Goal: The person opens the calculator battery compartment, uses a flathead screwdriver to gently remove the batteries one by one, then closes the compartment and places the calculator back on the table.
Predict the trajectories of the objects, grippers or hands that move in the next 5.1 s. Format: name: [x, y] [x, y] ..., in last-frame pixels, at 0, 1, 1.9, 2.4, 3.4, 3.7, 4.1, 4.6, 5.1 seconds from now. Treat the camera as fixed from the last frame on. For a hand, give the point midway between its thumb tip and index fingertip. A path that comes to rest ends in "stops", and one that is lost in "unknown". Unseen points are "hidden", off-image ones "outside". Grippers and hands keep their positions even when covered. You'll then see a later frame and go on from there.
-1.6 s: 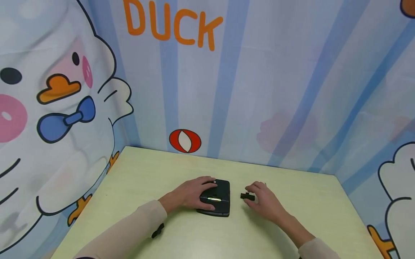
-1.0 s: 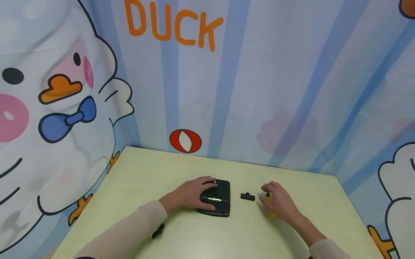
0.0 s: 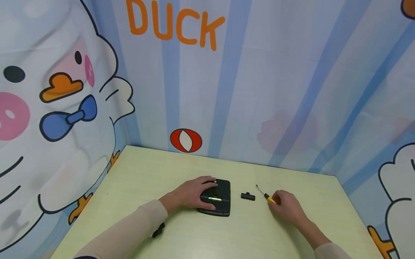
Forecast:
yellow-handled flathead screwdriver: [269, 199] [263, 189] [253, 188] [250, 188] [249, 181] [246, 181] [241, 184] [235, 189] [233, 190]
right hand: [265, 197] [257, 187] [249, 185] [246, 185] [243, 178] [240, 178] [234, 180] [229, 185] [227, 188]

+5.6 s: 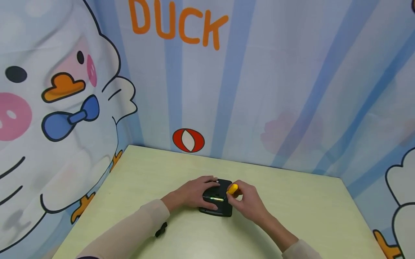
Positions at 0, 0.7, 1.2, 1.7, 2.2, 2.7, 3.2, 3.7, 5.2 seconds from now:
yellow-handled flathead screwdriver: [231, 191] [235, 189] [241, 187] [239, 188] [238, 185] [244, 186] [244, 187] [245, 187] [255, 190]
right hand: [226, 189] [228, 187] [233, 184] [231, 185] [229, 183] [236, 181] [236, 183] [236, 184] [248, 186]

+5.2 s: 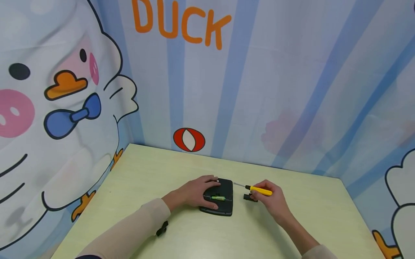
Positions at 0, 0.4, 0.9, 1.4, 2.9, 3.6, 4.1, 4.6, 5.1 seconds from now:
yellow-handled flathead screwdriver: [255, 189] [259, 188] [256, 189] [262, 194] [263, 203] [260, 205] [264, 202] [269, 205] [271, 205]
right hand: [248, 186] [254, 184] [257, 188] [259, 188] [259, 196] [258, 197] [258, 196] [260, 194] [260, 193]

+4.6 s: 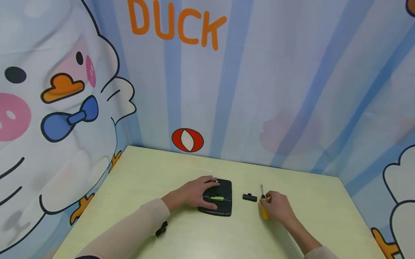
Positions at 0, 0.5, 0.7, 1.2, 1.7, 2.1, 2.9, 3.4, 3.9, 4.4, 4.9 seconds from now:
right hand: [259, 194] [260, 193] [258, 190] [249, 188] [241, 188] [235, 189] [226, 190] [220, 192] [218, 193] stops

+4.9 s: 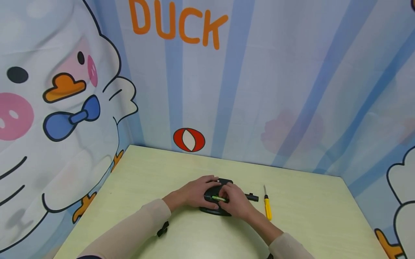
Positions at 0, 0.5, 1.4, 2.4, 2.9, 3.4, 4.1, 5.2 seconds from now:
green battery: [219, 199] [219, 197] [225, 196] [237, 190] [242, 190] [245, 194] [248, 199] [247, 207]
right hand: [218, 195] [218, 194] [224, 192] [233, 185] [238, 185] [241, 187] [244, 190] [244, 197]

